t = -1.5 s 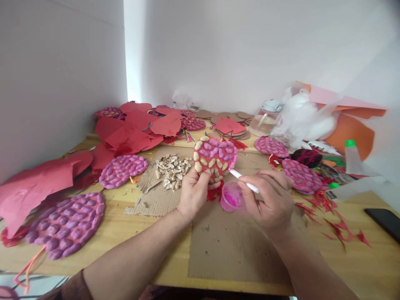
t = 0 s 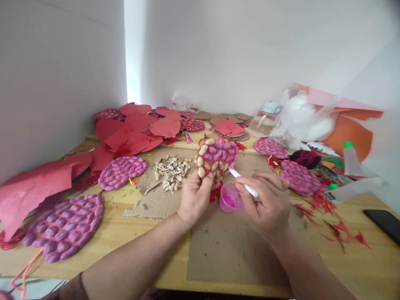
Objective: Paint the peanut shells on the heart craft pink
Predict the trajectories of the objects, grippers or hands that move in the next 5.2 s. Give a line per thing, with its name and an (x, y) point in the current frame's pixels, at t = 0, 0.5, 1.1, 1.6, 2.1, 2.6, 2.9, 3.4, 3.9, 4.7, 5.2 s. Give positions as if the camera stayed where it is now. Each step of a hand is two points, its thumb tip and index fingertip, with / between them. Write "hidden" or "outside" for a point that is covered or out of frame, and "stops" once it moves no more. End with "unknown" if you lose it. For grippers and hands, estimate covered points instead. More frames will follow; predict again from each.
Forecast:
heart craft with peanut shells: (217, 159) (216, 159) (216, 159) (212, 160) (211, 160) (211, 161) (209, 160) (209, 161) (210, 161) (211, 161) (213, 163)
white paint brush pen: (244, 182) (247, 182) (249, 182) (250, 181) (251, 179) (255, 178) (260, 184) (254, 187) (246, 191) (239, 195) (237, 196)
left hand: (218, 172)/(216, 172) (216, 171)/(214, 170) (215, 169)/(213, 167) (213, 169)/(209, 168) (210, 169)/(205, 172) (206, 169)/(203, 173) (203, 170)/(201, 169) (203, 169)/(202, 168) (206, 170)/(203, 171) stops
right hand: (240, 182)/(239, 180) (244, 181)/(243, 179) (245, 181)/(245, 180) (247, 181)/(247, 179) (251, 180)/(248, 179) (255, 179)/(252, 176) (258, 182)/(257, 182) (250, 184)/(254, 188) (241, 189)/(244, 191) (236, 195)/(238, 199) (235, 194)/(235, 199)

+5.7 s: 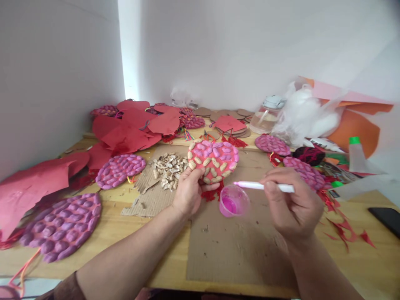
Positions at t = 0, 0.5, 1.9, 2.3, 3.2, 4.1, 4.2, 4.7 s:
white paint brush pen: (264, 186) (257, 179) (258, 178) (261, 177) (261, 178) (259, 177) (260, 178) (257, 179)
right hand: (262, 184)/(261, 185) (256, 182)/(256, 179) (259, 181)/(258, 177) (260, 181)/(260, 178) (262, 180)/(261, 177) (258, 180)/(258, 177) stops

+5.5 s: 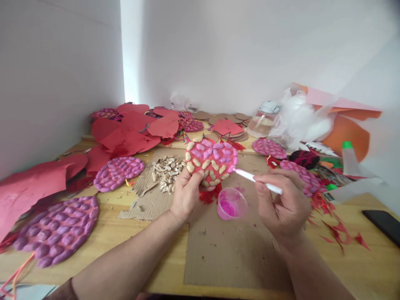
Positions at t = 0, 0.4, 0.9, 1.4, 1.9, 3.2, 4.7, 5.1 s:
white paint brush pen: (258, 180) (259, 180) (258, 181) (254, 183) (255, 182) (266, 177) (269, 178) (266, 180)
right hand: (256, 182)/(256, 181) (256, 182)/(257, 181) (257, 182)/(256, 181) (253, 184)/(252, 183) (254, 183)/(253, 182) (270, 178)/(267, 177) stops

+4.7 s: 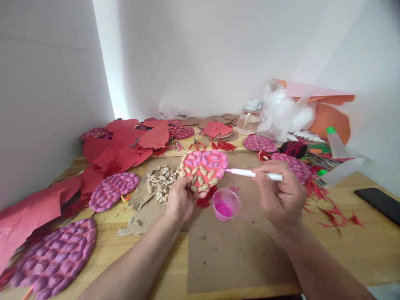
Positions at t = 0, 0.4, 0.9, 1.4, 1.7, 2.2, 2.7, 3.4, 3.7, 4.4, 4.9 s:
white paint brush pen: (254, 173) (252, 176) (254, 174) (248, 180) (246, 181) (252, 175) (251, 176) (249, 178) (253, 173) (251, 175) (247, 177)
right hand: (257, 175)/(254, 175) (256, 175)/(254, 175) (255, 176)/(253, 176) (250, 181)/(248, 179) (249, 181)/(247, 180) (254, 177)/(253, 175) (254, 176)/(252, 175) (251, 179)/(249, 178) (255, 175)/(253, 173) (252, 177)/(250, 175) (247, 178)/(245, 178)

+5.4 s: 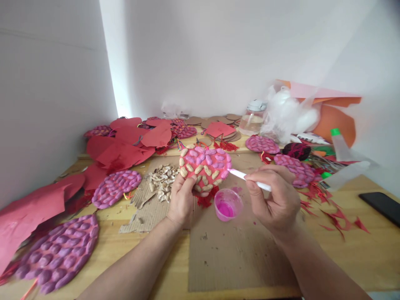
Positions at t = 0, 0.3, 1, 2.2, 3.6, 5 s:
white paint brush pen: (250, 179) (255, 184) (232, 199) (228, 198) (236, 195) (243, 188)
left hand: (201, 175)/(196, 175) (198, 174)/(194, 171) (197, 174)/(196, 171) (201, 173)/(201, 167) (202, 173)/(200, 171) (201, 169)/(199, 167)
right hand: (248, 180)/(247, 181) (257, 183)/(255, 185) (229, 198)/(232, 207) (225, 198)/(223, 199) (232, 192)/(233, 196) (241, 180)/(245, 188)

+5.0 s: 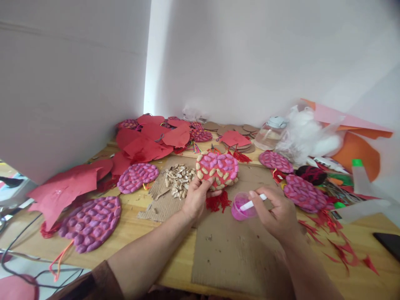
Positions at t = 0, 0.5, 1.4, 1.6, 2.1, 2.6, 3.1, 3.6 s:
heart craft with peanut shells: (217, 170) (221, 171) (223, 172) stops
white paint brush pen: (253, 202) (268, 184) (253, 188) (252, 188) stops
left hand: (216, 177)/(213, 173) (220, 180)/(217, 178) (221, 184)/(218, 186) (222, 184)/(219, 184) (223, 184)/(220, 186) stops
right hand: (252, 194)/(254, 202) (275, 174)/(270, 181) (252, 189)/(251, 187) (251, 189)/(249, 188) (248, 191)/(245, 193) (247, 191)/(245, 193) (246, 192)/(243, 195) (249, 192)/(247, 192)

